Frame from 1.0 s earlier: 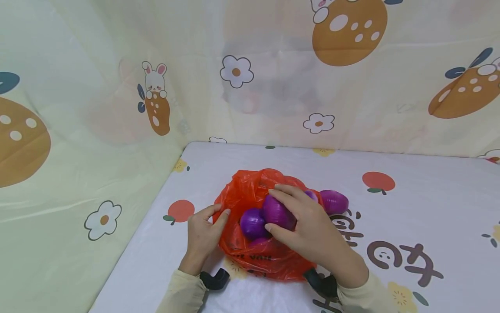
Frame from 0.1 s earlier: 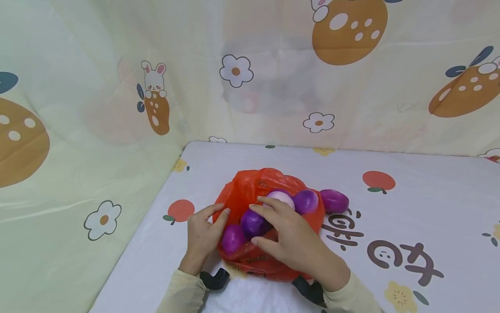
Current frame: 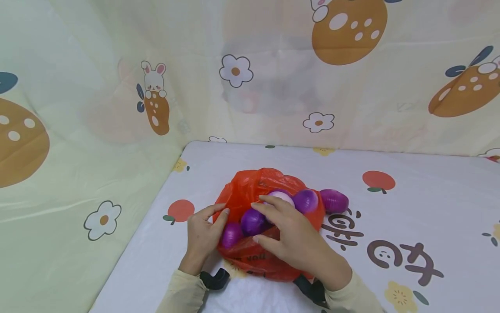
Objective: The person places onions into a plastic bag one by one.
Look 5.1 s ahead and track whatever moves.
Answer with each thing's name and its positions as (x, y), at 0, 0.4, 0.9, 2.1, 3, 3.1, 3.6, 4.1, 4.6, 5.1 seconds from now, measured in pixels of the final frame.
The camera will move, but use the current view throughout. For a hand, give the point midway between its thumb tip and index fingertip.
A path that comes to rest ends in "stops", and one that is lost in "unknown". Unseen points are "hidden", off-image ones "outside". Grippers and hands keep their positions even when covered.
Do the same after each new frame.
purple onion: (334, 202) (334, 202) (334, 202) (333, 200) (336, 189) (335, 188) (329, 185) (315, 188) (295, 197) (283, 200)
right hand: (261, 219) (291, 196) (324, 189) (332, 199) (335, 187) (334, 185) (327, 182) (313, 186) (293, 196) (282, 200)

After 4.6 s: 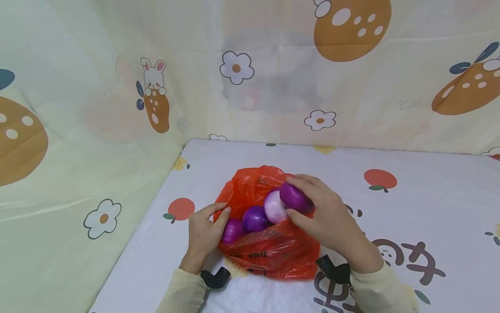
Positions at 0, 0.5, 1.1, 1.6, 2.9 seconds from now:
purple onion: (296, 197) (284, 199) (280, 199) (272, 203) (250, 228)
right hand: (294, 195) (283, 198) (278, 197) (270, 204) (288, 202)

